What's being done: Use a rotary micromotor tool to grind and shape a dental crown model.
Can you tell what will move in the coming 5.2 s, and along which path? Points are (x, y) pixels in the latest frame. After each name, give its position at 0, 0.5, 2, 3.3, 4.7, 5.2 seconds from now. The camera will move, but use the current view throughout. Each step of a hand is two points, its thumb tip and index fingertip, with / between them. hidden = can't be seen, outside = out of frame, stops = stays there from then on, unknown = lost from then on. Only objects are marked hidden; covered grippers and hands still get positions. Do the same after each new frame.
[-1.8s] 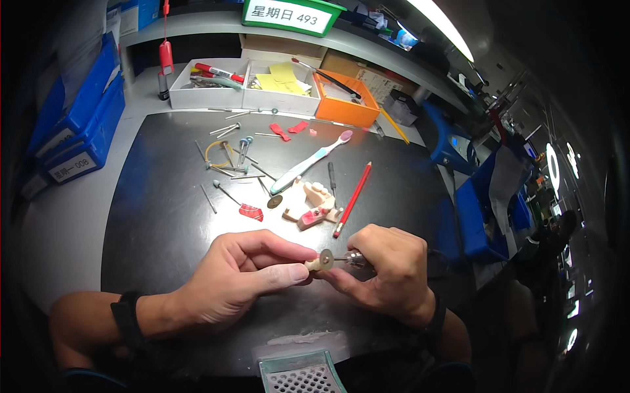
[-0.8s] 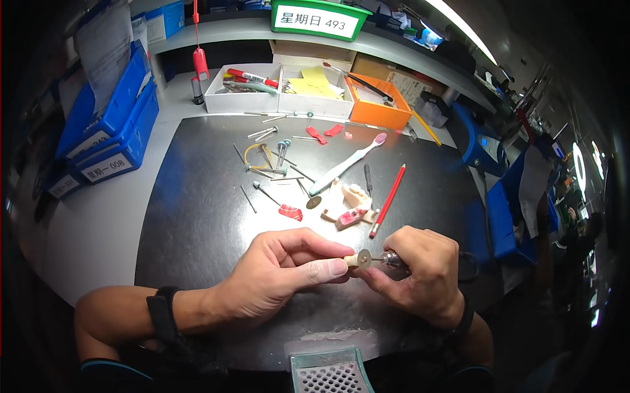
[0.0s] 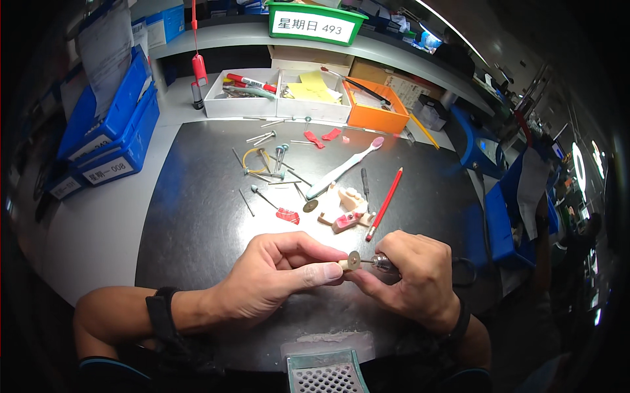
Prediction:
left hand: (331, 270)/(342, 256) (327, 268)/(336, 259) (325, 260)/(331, 252) (318, 265)/(331, 254) stops

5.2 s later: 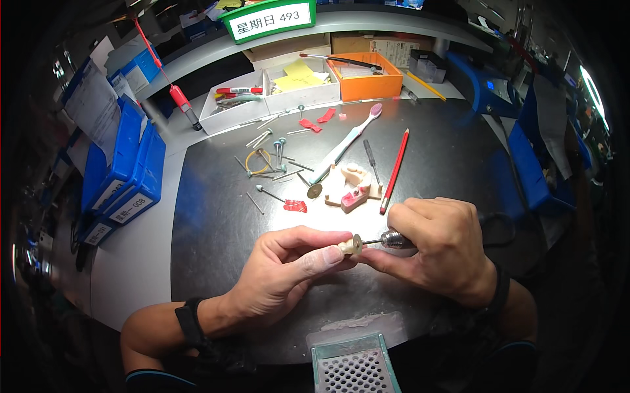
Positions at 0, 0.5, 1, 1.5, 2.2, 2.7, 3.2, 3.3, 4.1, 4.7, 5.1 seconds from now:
rotary micromotor handpiece with grinding disc: (394, 240) (402, 234) (403, 239) (401, 237) (401, 239) (404, 244) (403, 245) (403, 247) (411, 242) (415, 243) (405, 247)
small ivory dental crown model: (348, 248) (351, 246) (355, 248) (354, 248) (352, 248) (355, 248) stops
left hand: (329, 254)/(345, 237) (331, 256)/(339, 239) (335, 262)/(339, 243) (334, 261)/(338, 245) (337, 257)/(334, 246) (332, 252)/(353, 238) (333, 249)/(349, 243) (333, 250)/(347, 245) (340, 252)/(357, 249) stops
right hand: (361, 252)/(403, 238) (366, 254)/(417, 236) (365, 255)/(413, 237) (363, 253)/(411, 236) (365, 252)/(410, 237) (366, 258)/(411, 240) (367, 259)/(411, 242) (366, 260)/(410, 243) (376, 261)/(409, 236) (378, 261)/(413, 240) (367, 265)/(413, 246)

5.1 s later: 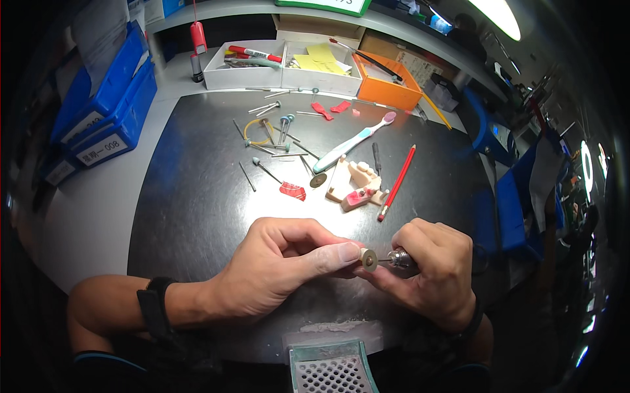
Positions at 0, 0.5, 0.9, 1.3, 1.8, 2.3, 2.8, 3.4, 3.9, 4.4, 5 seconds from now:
rotary micromotor handpiece with grinding disc: (400, 258) (399, 265) (403, 262) (415, 257) (422, 235) (417, 252) (395, 303) (407, 255) (404, 257) (403, 255) (404, 250)
left hand: (342, 250)/(355, 253) (346, 255)/(358, 252) (345, 261)/(362, 249) (343, 267)/(358, 241) (342, 269)/(356, 240) (335, 259)/(351, 244) (337, 267)/(351, 246) (342, 258)/(353, 241) (344, 261)/(357, 243) stops
right hand: (356, 269)/(407, 259) (359, 270)/(408, 261) (362, 270)/(409, 258) (365, 266)/(417, 255) (392, 231)/(417, 223) (387, 246)/(403, 219) (367, 271)/(370, 245) (360, 265)/(416, 255) (373, 262)/(410, 252) (362, 263)/(414, 256) (370, 259)/(409, 247)

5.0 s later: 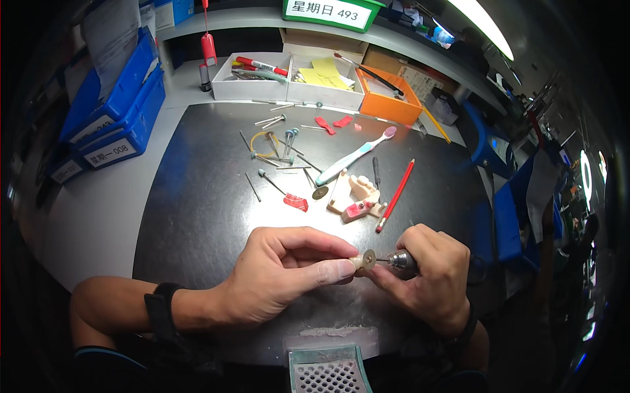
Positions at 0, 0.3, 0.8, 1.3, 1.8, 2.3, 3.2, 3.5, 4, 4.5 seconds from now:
rotary micromotor handpiece with grinding disc: (401, 260) (400, 262) (402, 265) (400, 262) (399, 268) (396, 270) (385, 316) (391, 315) (398, 316) (395, 320)
left hand: (343, 270)/(350, 253) (342, 269)/(351, 252) (346, 268)/(354, 253) (346, 267)/(352, 253) (343, 270)/(351, 255) (341, 271)/(353, 255) (341, 272)/(355, 253) (343, 274)/(359, 254) (338, 282)/(354, 266) (340, 283)/(350, 259)
right hand: (368, 268)/(405, 257) (373, 268)/(407, 259) (359, 272)/(409, 264) (364, 268)/(408, 259) (359, 273)/(408, 267) (367, 273)/(406, 265) (359, 285)/(367, 265) (360, 286)/(369, 268) (365, 280)/(372, 259) (361, 285)/(368, 259)

